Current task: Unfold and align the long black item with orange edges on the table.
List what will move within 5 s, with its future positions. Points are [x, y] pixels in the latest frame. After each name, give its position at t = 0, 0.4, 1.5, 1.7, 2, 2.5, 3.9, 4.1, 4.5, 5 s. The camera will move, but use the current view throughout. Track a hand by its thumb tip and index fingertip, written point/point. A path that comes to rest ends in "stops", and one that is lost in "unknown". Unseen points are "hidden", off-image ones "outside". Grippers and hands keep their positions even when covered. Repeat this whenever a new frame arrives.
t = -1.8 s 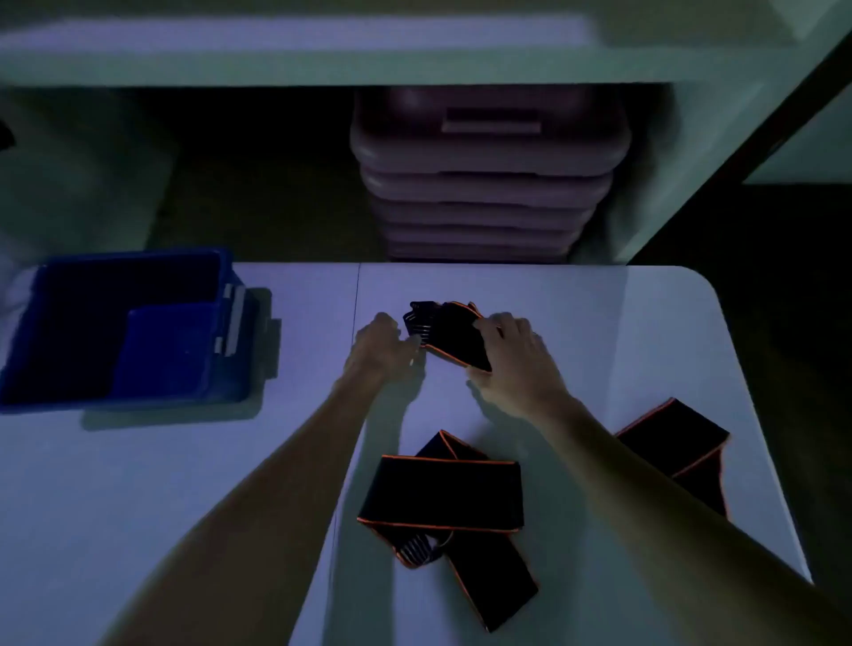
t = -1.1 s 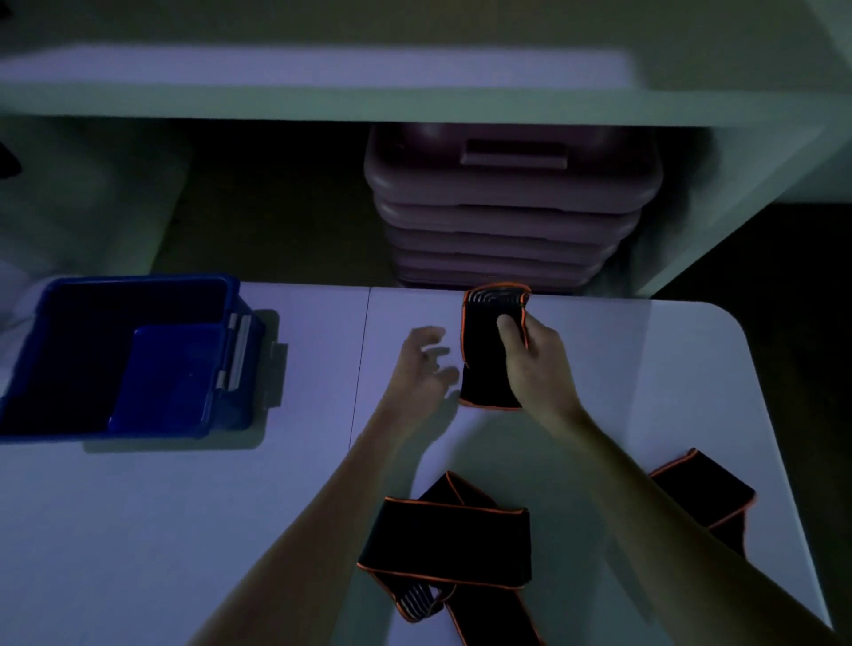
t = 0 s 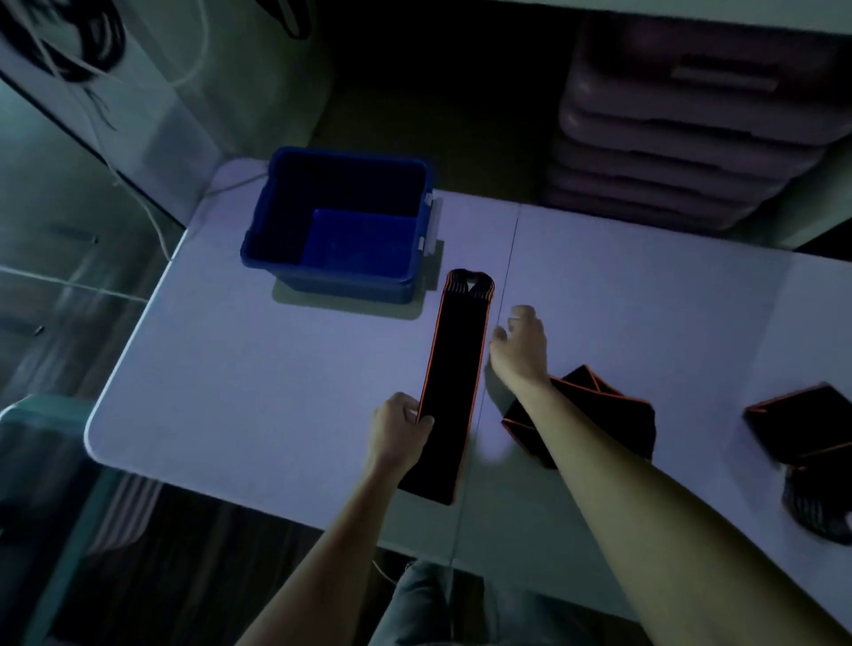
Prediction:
black wrap with orange edges: [450, 386] [453, 386] [475, 384] [475, 384] [475, 384] [475, 384] [475, 384] [475, 384] hidden hidden
black wrap with orange edges: [599, 416] [599, 416] [599, 415] [588, 399] [621, 375] [605, 430] [514, 362] [473, 383] [456, 390] [456, 391]
left hand: [425, 419]/[420, 413] [424, 427]/[420, 419] [543, 416]/[556, 376] [541, 379]/[537, 357] [527, 365]/[523, 375] [570, 406]/[556, 428] [501, 443]/[498, 440] [452, 454]/[438, 461] [441, 444]/[408, 424] [453, 308]/[439, 312]
right hand: [499, 330]/[501, 321] [468, 396]/[479, 366] [636, 458]/[649, 398] [675, 404]/[654, 396] [708, 377]/[700, 384] [637, 497]/[677, 522] [550, 302]/[538, 270] [509, 332]/[502, 304] [488, 347]/[482, 325] [486, 333]/[478, 328]

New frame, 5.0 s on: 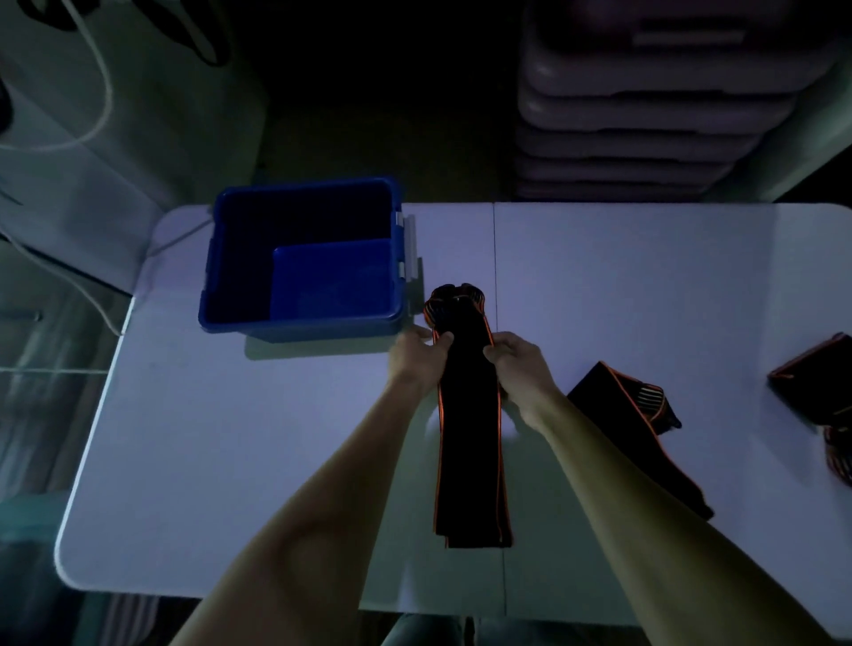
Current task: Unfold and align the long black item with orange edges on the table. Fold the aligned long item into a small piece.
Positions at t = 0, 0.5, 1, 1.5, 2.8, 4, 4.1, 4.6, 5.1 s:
black wrap with orange edges: [470, 420] [471, 415] [469, 413] [471, 409] [477, 434] [474, 407] [474, 406] [475, 401] [474, 381]
left hand: [448, 330]/[432, 336] [448, 317]/[435, 311] [449, 317]/[449, 306] [448, 358]/[435, 346] [432, 535]/[448, 494] [459, 483]/[454, 470] [460, 485]/[451, 466] [453, 494]/[458, 474] [450, 453]/[453, 433]
right hand: [489, 351]/[479, 346] [488, 312]/[488, 308] [488, 295]/[490, 301] [519, 342]/[511, 335] [514, 546]/[503, 513] [496, 528]/[483, 500] [497, 525]/[485, 498] [492, 497]/[478, 473] [492, 468]/[478, 438]

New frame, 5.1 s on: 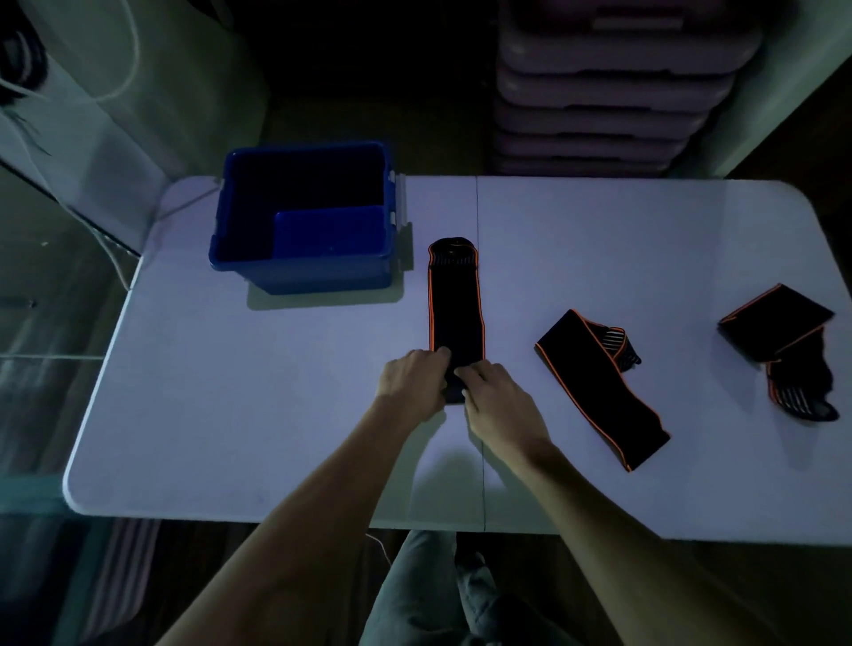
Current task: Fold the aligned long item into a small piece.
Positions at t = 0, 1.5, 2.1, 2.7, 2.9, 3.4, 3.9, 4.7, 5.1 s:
black wrap with orange edges: [457, 320] [456, 305] [456, 299] [460, 280] [461, 278] [462, 306] [329, 365] [286, 389] [286, 389]
left hand: [435, 383]/[438, 367] [447, 343]/[446, 325] [452, 338]/[439, 307] [450, 287]/[436, 280] [452, 270]/[434, 276] [448, 297]/[434, 294] [307, 369]/[296, 373] [348, 338]/[327, 322] [570, 343]/[547, 330]
right hand: [472, 397]/[460, 372] [468, 344]/[470, 337] [466, 347]/[468, 308] [467, 283]/[483, 276] [471, 287]/[488, 276] [462, 314]/[471, 283] [331, 369]/[339, 320] [406, 345]/[411, 332] [633, 358]/[629, 355]

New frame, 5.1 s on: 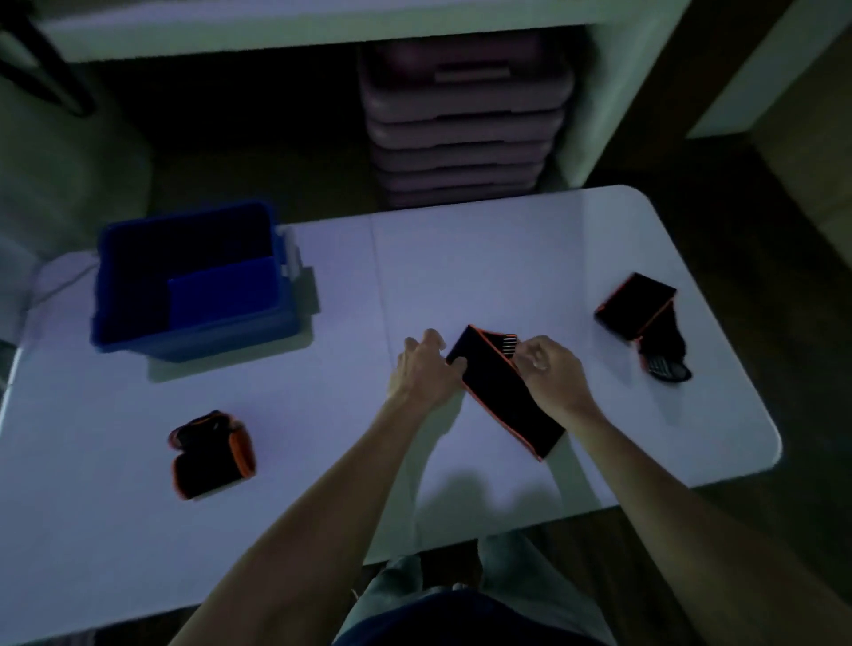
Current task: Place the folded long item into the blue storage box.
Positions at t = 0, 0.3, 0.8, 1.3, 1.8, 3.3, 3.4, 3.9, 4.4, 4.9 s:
black wrap with orange edges: [503, 389] [507, 398] [486, 372] [465, 352] [472, 342] [514, 344] stops
black wrap with orange edges: [644, 317] [644, 317] [644, 317] [644, 317] [644, 317] [644, 317] [642, 316] [629, 306] [625, 341] [605, 327]
left hand: [465, 359]/[446, 350] [505, 333]/[472, 329] [484, 345]/[475, 336] [463, 357]/[441, 352] [464, 384]/[461, 387] [622, 346]/[634, 315] [619, 334]/[639, 307] [599, 286]/[602, 289] [641, 317]/[613, 324] [611, 338]/[606, 326]
right hand: [521, 361]/[518, 359] [534, 360]/[544, 371] [533, 292]/[535, 290] [511, 387]/[508, 375] [506, 391]/[497, 368] [689, 383]/[687, 367] [683, 381]/[679, 368] [726, 233]/[725, 234] [667, 296]/[664, 295] [646, 306]/[640, 300]

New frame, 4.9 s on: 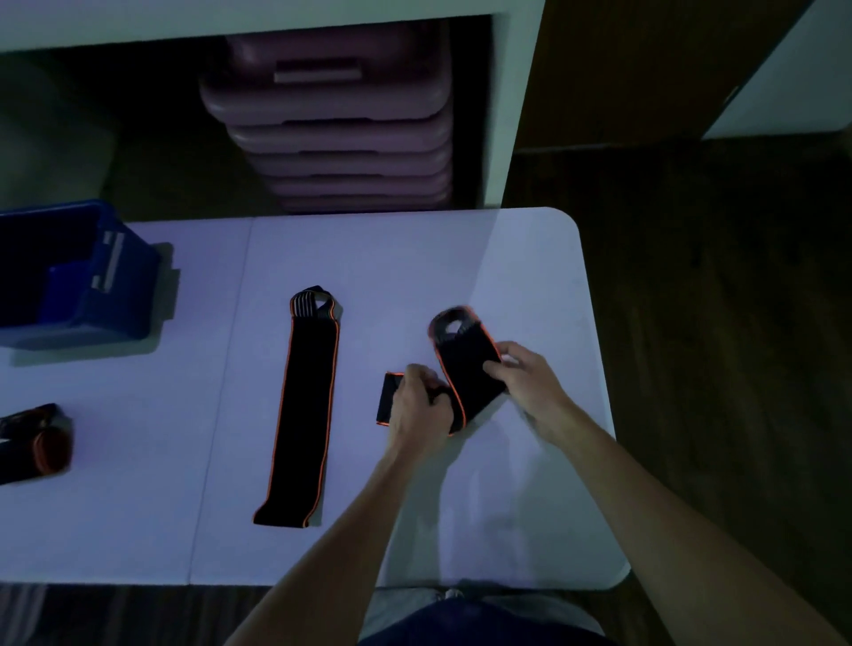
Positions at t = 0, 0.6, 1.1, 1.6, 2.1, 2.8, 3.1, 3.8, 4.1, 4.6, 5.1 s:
black wrap with orange edges: [463, 380] [344, 354] [296, 417] [298, 417] [306, 415] [309, 413] [311, 414] [310, 412] [309, 410] [311, 411] [300, 413]
left hand: [436, 401]/[437, 385] [342, 400]/[339, 405] [283, 481]/[282, 477] [250, 368]/[260, 368] [289, 317]/[281, 316] [303, 298]/[295, 290] [310, 304]/[308, 275] [312, 300]/[307, 280] [284, 336]/[286, 330] [272, 391]/[281, 391] [261, 446]/[247, 454]
right hand: [486, 370]/[478, 362] [349, 292]/[349, 286] [283, 377]/[286, 353] [300, 385]/[297, 353] [312, 318]/[324, 324] [327, 304]/[333, 289] [331, 306]/[325, 291] [331, 306]/[331, 284] [348, 336]/[343, 337] [341, 393]/[330, 397] [334, 453]/[322, 451]

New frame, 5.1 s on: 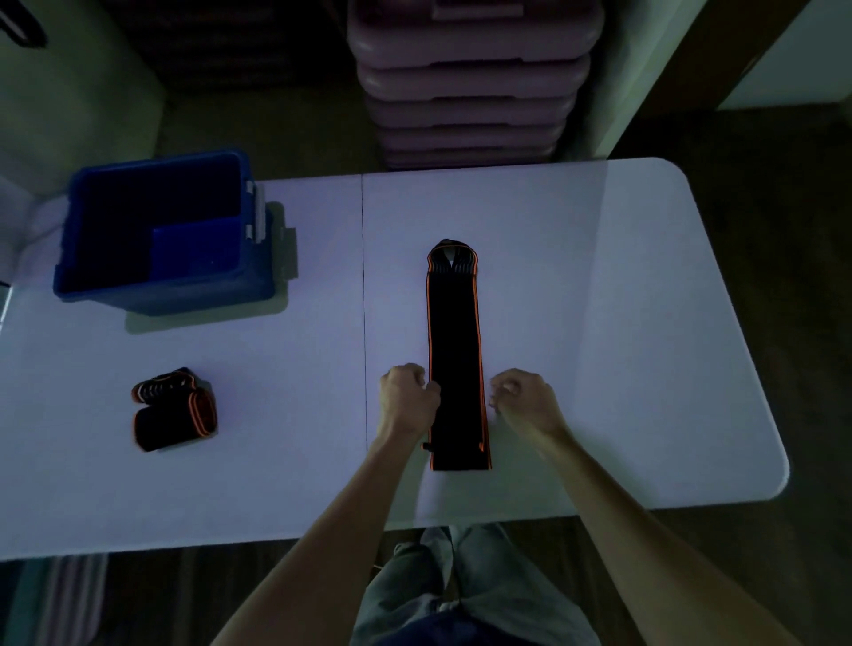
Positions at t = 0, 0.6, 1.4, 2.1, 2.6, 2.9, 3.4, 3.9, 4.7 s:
black wrap with orange edges: [455, 360] [456, 367] [458, 359] [456, 349] [456, 346] [455, 340] [454, 322] [457, 306] [454, 287]
left hand: [426, 392]/[422, 398] [437, 456]/[451, 423] [450, 455]/[454, 430] [445, 419]/[443, 390] [446, 412]/[442, 412] [444, 412]/[444, 398] [438, 373]/[434, 359] [454, 346]/[448, 334] [442, 314]/[429, 306]
right hand: [501, 394]/[487, 394] [508, 455]/[489, 438] [480, 454]/[474, 441] [472, 423]/[471, 406] [473, 458]/[471, 428] [473, 432]/[465, 408] [466, 392]/[466, 361] [471, 364]/[468, 344] [469, 331]/[467, 299]

